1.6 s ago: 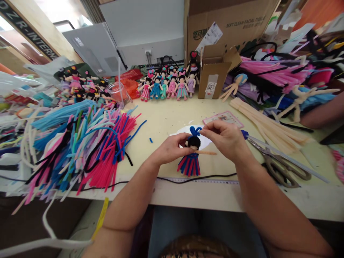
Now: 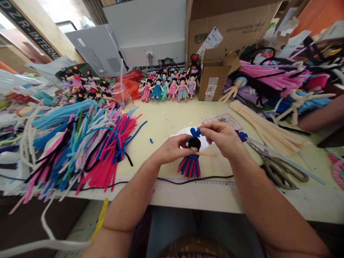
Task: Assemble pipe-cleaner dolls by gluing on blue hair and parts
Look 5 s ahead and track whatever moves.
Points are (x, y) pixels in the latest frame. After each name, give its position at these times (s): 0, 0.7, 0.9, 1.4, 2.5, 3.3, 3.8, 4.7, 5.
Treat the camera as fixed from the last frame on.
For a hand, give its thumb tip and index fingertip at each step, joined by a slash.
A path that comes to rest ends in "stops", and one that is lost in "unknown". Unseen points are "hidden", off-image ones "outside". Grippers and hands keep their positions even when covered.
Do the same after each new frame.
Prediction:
right hand: (200, 130)/(199, 131) (199, 130)/(196, 130) (198, 131)/(197, 131) (197, 133)/(197, 133) (197, 133)/(199, 131) (195, 134)/(196, 131) (195, 136)/(196, 128) (198, 130)/(200, 131) (197, 133)/(199, 132)

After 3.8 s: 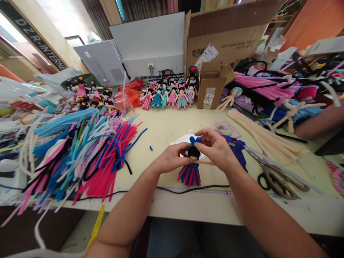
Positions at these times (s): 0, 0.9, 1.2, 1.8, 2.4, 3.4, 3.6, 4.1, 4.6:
left hand: (195, 160)/(198, 151) (194, 161)/(195, 148) (196, 163)/(197, 147) (195, 161)/(196, 146) (192, 151)/(189, 142) (194, 142)/(192, 141) (188, 136)/(190, 130) (195, 142)/(191, 144) (199, 154)/(195, 149)
right hand: (194, 144)/(195, 136) (197, 139)/(199, 139) (196, 141)/(198, 140) (197, 139)/(197, 140) (192, 145)/(195, 149) (192, 144)/(194, 148) (193, 145)/(195, 148) (192, 145)/(196, 149) (194, 145)/(198, 146)

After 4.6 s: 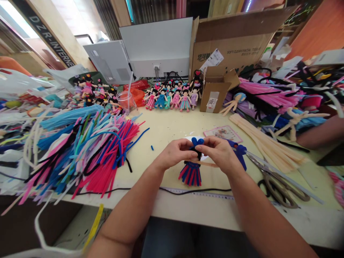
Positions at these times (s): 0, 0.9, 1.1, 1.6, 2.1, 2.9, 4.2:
left hand: (200, 156)/(197, 151) (199, 157)/(194, 151) (199, 157)/(195, 150) (195, 152)/(193, 147) (189, 140)/(187, 145) stops
right hand: (196, 147)/(199, 148) (206, 135)/(200, 134) (202, 139)/(202, 142) (203, 139)/(199, 144) (189, 153)/(194, 149) (187, 156)/(189, 150) (185, 159)/(189, 155)

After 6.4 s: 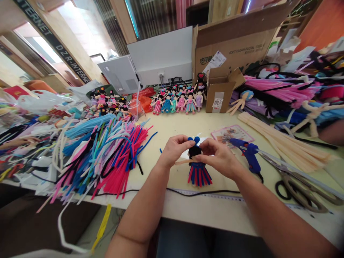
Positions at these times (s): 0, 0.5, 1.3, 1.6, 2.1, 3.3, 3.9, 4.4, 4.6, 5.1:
pipe-cleaner doll with blue bow and red-blue striped dress: (197, 161) (197, 163) (204, 151) (206, 153) (196, 144) (187, 138) (186, 137) (194, 142) (195, 140) (191, 140)
left hand: (195, 142)/(192, 146) (195, 140)/(193, 144) (207, 155)/(206, 150) (209, 158)/(206, 154) (200, 147)/(199, 140) (191, 139)/(189, 135) (190, 139)/(188, 133) (195, 141)/(194, 138) (190, 134)/(189, 132) (188, 135)/(185, 135)
right hand: (195, 157)/(200, 153) (195, 159)/(199, 153) (217, 129)/(210, 134) (214, 132)/(210, 137) (207, 137)/(203, 139) (206, 138)/(208, 144) (210, 135)/(211, 145) (193, 154)/(194, 144) (196, 150)/(197, 141) (207, 137)/(210, 144)

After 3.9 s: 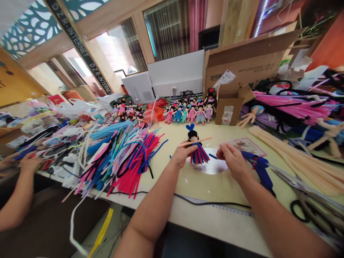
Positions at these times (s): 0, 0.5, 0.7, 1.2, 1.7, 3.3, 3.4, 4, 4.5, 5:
pipe-cleaner doll with blue bow and red-blue striped dress: (196, 145) (204, 150) (205, 149) (201, 148) (200, 150) (210, 153) stops
left hand: (200, 147)/(198, 142) (205, 149)/(203, 146) (200, 143)/(199, 141) (198, 144)/(195, 143) (198, 145)/(197, 146) (181, 120)/(183, 122) (180, 116)/(178, 116) (176, 120)/(175, 117) stops
right hand: (219, 145)/(220, 154) (203, 161)/(203, 152) (205, 158)/(206, 150) (217, 146)/(219, 154) (211, 149)/(213, 155) (205, 155)/(204, 153) stops

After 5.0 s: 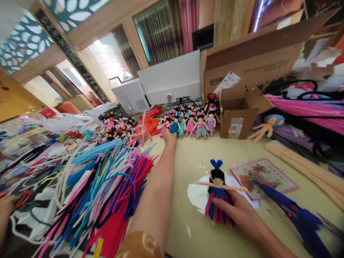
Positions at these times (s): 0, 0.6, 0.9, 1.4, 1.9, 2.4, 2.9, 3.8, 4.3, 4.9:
pipe-cleaner doll with blue bow and red-blue striped dress: (218, 193) (221, 189) (217, 196) (211, 189) (212, 191) (213, 190) (211, 191) (206, 186) (215, 194) (218, 193)
left hand: (174, 133)/(171, 130) (188, 160)/(205, 172) (217, 191)/(216, 190) (211, 188)/(210, 182) (207, 191)/(207, 184) (207, 190)/(206, 184) (205, 188)/(201, 185) (210, 194)/(206, 180) (221, 204)/(216, 192) (224, 204)/(219, 194)
right hand: (213, 197)/(210, 188) (215, 198)/(212, 184) (214, 203)/(209, 192) (212, 205)/(212, 193) (213, 207)/(212, 195) (215, 207)/(214, 196) (212, 207)/(214, 199) (224, 188)/(224, 174) (224, 193)/(223, 188) (229, 194)/(227, 199)

